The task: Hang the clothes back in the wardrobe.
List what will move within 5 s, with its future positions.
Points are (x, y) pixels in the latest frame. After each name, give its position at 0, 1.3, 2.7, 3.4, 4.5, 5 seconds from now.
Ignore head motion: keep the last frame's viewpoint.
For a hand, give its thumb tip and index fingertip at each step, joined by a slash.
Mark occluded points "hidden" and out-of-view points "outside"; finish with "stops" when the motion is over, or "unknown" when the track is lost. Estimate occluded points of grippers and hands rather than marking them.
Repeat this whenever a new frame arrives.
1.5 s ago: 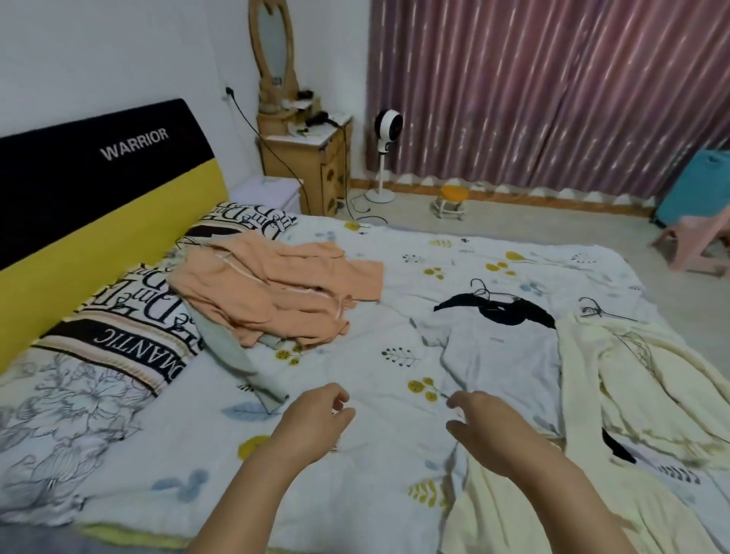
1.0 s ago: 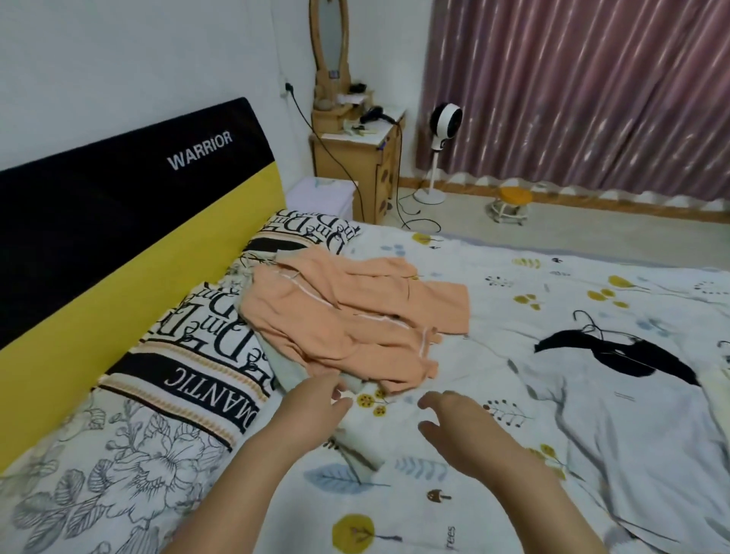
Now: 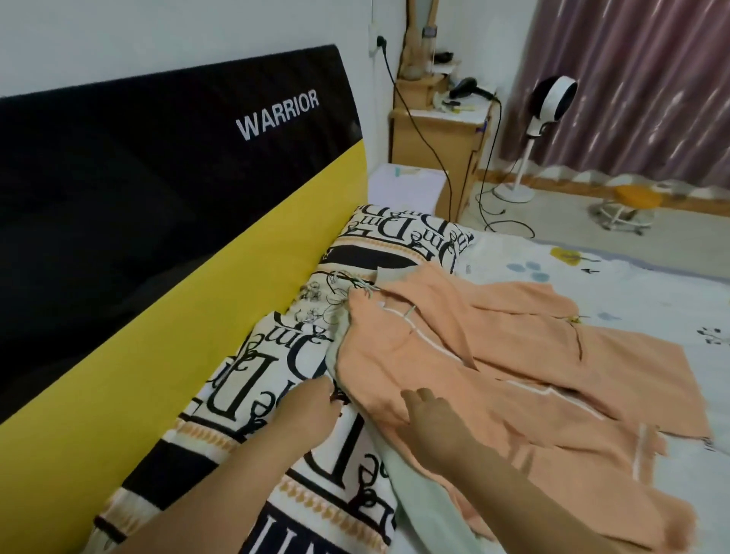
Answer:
peach jacket on hanger: (502, 388) (520, 393) hidden hidden hidden hidden
pale green shirt on hanger: (422, 503) (467, 265) hidden hidden hidden hidden
left hand: (338, 393)/(332, 391) (473, 296)/(460, 303) unknown
right hand: (396, 420)/(400, 392) (592, 316)/(605, 287) unknown

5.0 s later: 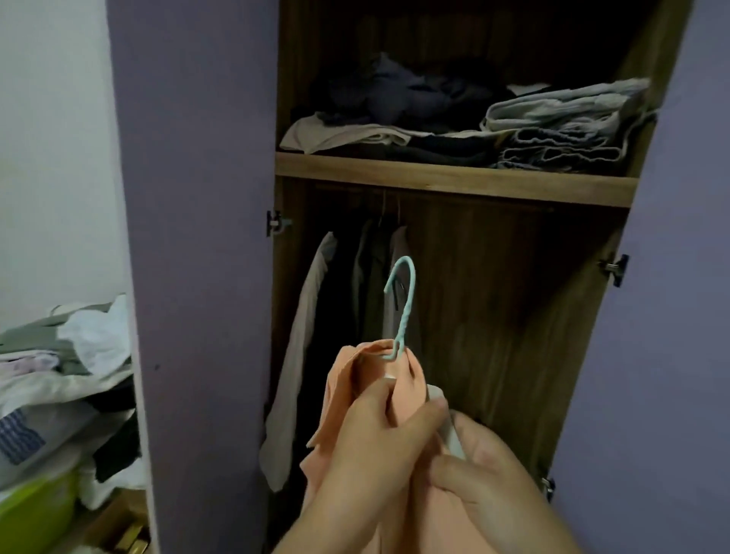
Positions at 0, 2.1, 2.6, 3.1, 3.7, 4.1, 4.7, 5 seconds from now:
peach jacket on hanger: (382, 457) hidden (412, 293) (408, 301) (397, 324) (397, 324) (397, 324) hidden
pale green shirt on hanger: (447, 428) (445, 284) (434, 291) (421, 298) (421, 298) (421, 298) hidden hidden
right hand: (415, 469)/(394, 414) (444, 246)/(444, 230) (421, 242)/(419, 232) (423, 260)/(427, 252) (399, 339)/(399, 333) (327, 367)/(326, 355) (183, 446)/(174, 434) (73, 530)/(46, 515)

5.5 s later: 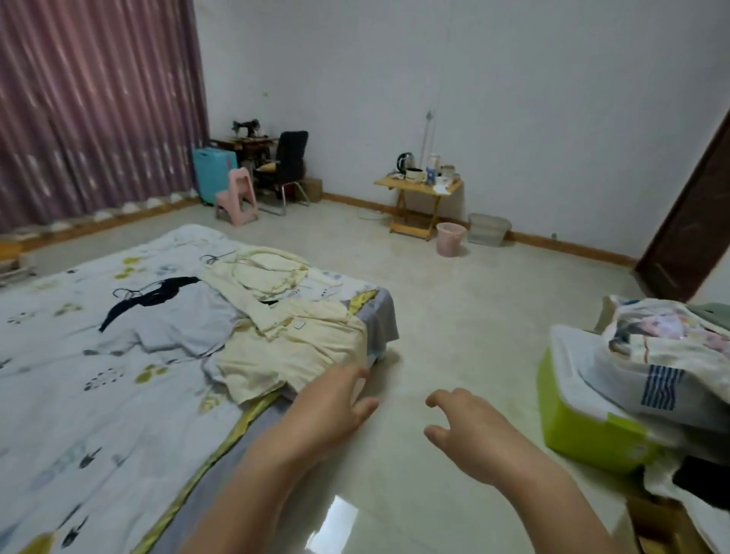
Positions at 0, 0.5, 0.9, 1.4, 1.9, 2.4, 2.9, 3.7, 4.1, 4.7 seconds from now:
left hand: (379, 387)/(372, 356) (209, 337)/(208, 321) (233, 303)/(228, 294) (301, 256)/(295, 252) (309, 224)/(303, 221) (313, 217)/(304, 215) (308, 215)/(298, 215) (258, 227)/(252, 227) (236, 248)/(228, 247) (231, 268)/(220, 265)
right hand: (420, 414)/(419, 386) (285, 348)/(290, 334) (296, 309)/(297, 300) (340, 262)/(339, 260) (341, 228)/(340, 227) (346, 207)/(342, 206) (331, 204)/(326, 204) (280, 218)/(275, 219) (255, 237)/(250, 236) (235, 257)/(233, 253)

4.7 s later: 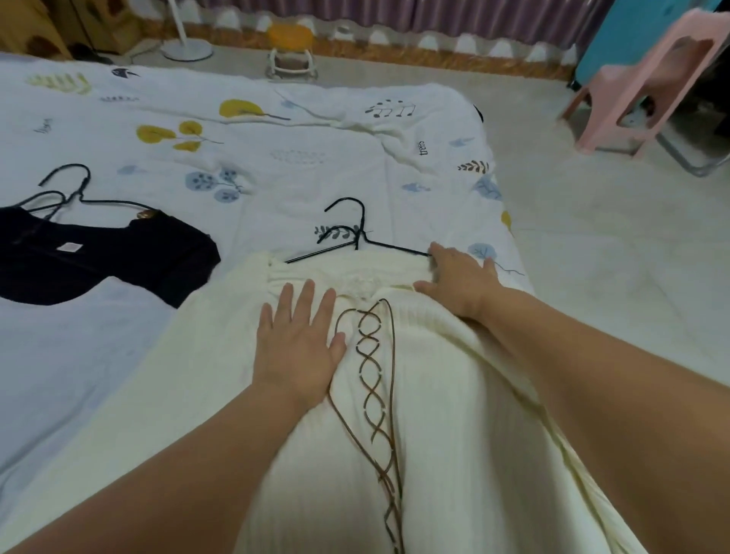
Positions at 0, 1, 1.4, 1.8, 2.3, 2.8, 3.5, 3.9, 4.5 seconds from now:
cream lace-up top on hanger: (382, 411) (345, 535) hidden hidden hidden hidden hidden hidden hidden
left hand: (339, 323)/(327, 279) (326, 83)/(290, 86) unknown
right hand: (414, 279)/(431, 251) (493, 344)/(550, 387) unknown

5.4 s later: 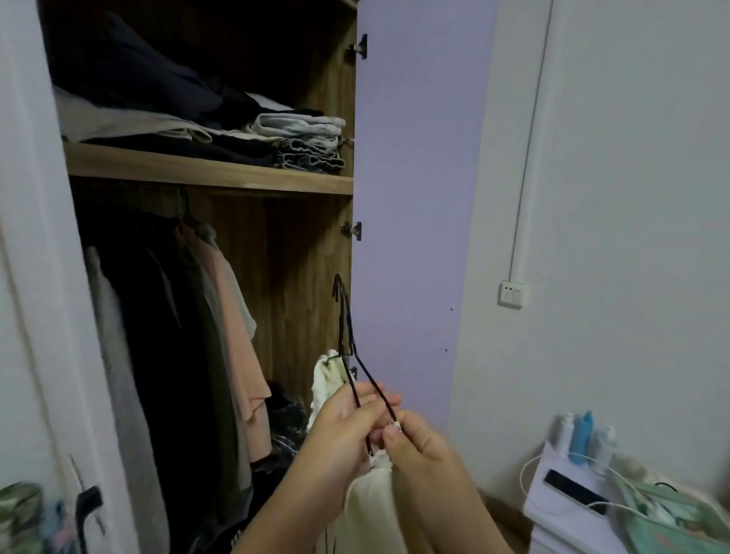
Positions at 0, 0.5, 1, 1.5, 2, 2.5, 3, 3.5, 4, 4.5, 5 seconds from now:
cream lace-up top on hanger: (359, 503) (361, 406) (312, 347) (269, 308) (250, 294) (225, 291) (234, 300) (248, 305) (248, 305) (248, 305) hidden
cream ruffled top on hanger: (333, 377) (404, 383) (344, 316) (304, 278) (289, 257) (261, 262) (270, 274) (267, 283) (267, 283) (267, 283) hidden
left hand: (380, 399)/(395, 391) (372, 332)/(383, 335) (318, 287)/(322, 295) (273, 250)/(276, 258) (235, 230)/(242, 238) (207, 219)/(198, 219) (222, 233)/(222, 234) (250, 259)/(243, 253) (243, 293)/(234, 289) (235, 360)/(208, 364) (304, 453)/(277, 482)
right hand: (375, 429)/(360, 428) (399, 373)/(397, 362) (351, 313)/(343, 302) (302, 276)/(298, 265) (276, 243)/(276, 234) (246, 234)/(241, 231) (248, 245)/(242, 235) (266, 277)/(257, 273) (261, 297)/(249, 294) (257, 341)/(235, 339) (285, 415)/(260, 426)

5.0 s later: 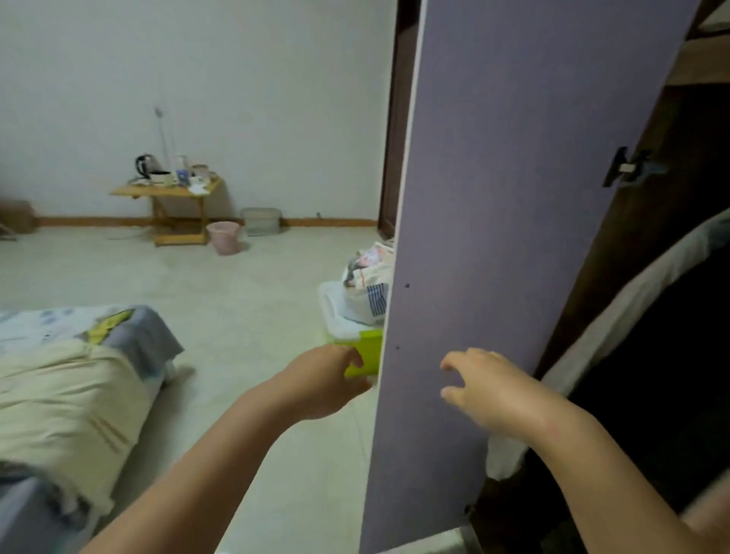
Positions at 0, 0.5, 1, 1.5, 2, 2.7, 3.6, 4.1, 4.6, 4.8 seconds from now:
yellow polo bunched with pale blue shirt on hangers: (63, 411) (63, 411) (63, 411) (63, 411) (63, 411) (63, 411) outside outside outside outside
left hand: (372, 372)/(364, 355) (116, 383)/(115, 369) outside outside outside outside outside outside outside outside
right hand: (437, 377)/(436, 361) (181, 363)/(187, 341) outside outside outside outside outside outside outside outside

